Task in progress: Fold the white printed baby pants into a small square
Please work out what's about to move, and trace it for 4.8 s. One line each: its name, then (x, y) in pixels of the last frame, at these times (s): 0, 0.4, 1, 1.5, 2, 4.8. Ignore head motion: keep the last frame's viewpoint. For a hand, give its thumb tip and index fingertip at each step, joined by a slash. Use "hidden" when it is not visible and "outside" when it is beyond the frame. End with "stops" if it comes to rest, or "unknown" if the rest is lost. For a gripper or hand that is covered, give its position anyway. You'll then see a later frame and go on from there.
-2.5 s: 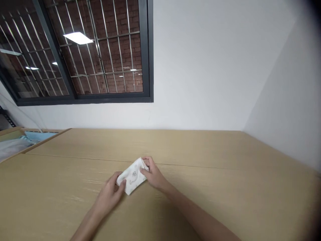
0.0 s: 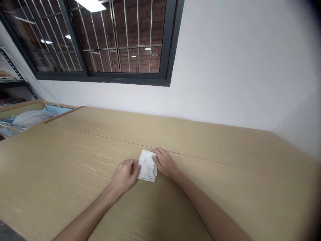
white printed baby pants: (147, 166) (147, 166) (147, 166) (146, 166) (148, 166) outside
right hand: (154, 156)/(150, 152) (154, 156)/(151, 154) (153, 157)/(151, 155) (153, 157)/(152, 155) (153, 158)/(152, 157) (164, 222)/(159, 208)

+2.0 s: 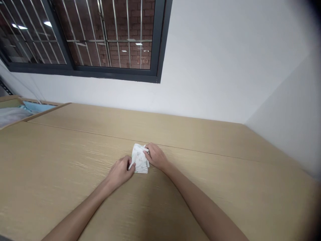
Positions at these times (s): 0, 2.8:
white printed baby pants: (140, 159) (102, 238)
right hand: (145, 151)/(144, 150) (153, 202)/(150, 192)

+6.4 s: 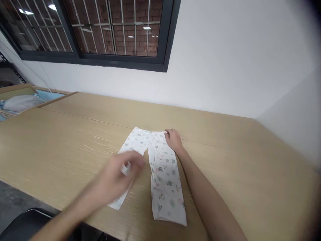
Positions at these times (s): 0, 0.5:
left hand: (141, 163)/(140, 164) (188, 236)/(177, 220)

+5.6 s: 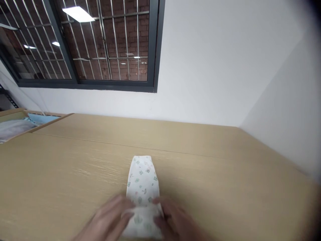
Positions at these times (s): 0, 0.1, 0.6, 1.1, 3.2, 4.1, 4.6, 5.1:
white printed baby pants: (143, 194) (142, 189) (148, 179) (143, 175) (142, 169) (143, 158) (142, 162) (143, 163)
left hand: (129, 216)/(137, 207) (132, 187)/(138, 183) (145, 174)/(146, 169) (147, 219)/(146, 201) (133, 165)/(130, 171) (145, 160)/(140, 149) (145, 166)/(138, 153) (144, 170)/(141, 159)
right hand: (156, 218)/(151, 206) (156, 187)/(152, 186) (152, 157)/(150, 152) (130, 215)/(118, 202) (150, 174)/(148, 170) (145, 162)/(142, 150) (145, 166)/(144, 154) (146, 168)/(144, 159)

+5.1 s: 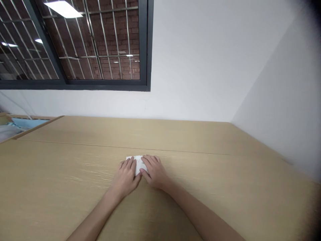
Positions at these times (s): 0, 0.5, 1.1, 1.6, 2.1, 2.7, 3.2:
white printed baby pants: (139, 164) (141, 162) (142, 168) (144, 170) (143, 165) (142, 172) (144, 170)
left hand: (140, 171)/(136, 160) (131, 168)/(135, 158) (137, 168)/(135, 160) (141, 177)/(138, 172) (155, 198)/(156, 183) (156, 200)/(151, 178) (136, 169)/(132, 173)
right hand: (141, 169)/(140, 160) (149, 169)/(143, 157) (150, 153)/(150, 149) (149, 156)/(149, 149) (131, 191)/(121, 181) (144, 166)/(138, 157) (151, 158)/(148, 151)

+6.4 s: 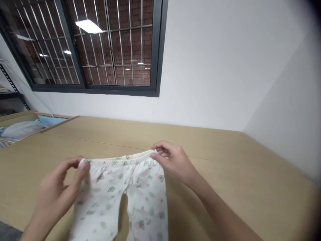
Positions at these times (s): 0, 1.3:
white printed baby pants: (122, 191) (146, 191)
right hand: (152, 153)/(151, 151) (158, 149)/(156, 147)

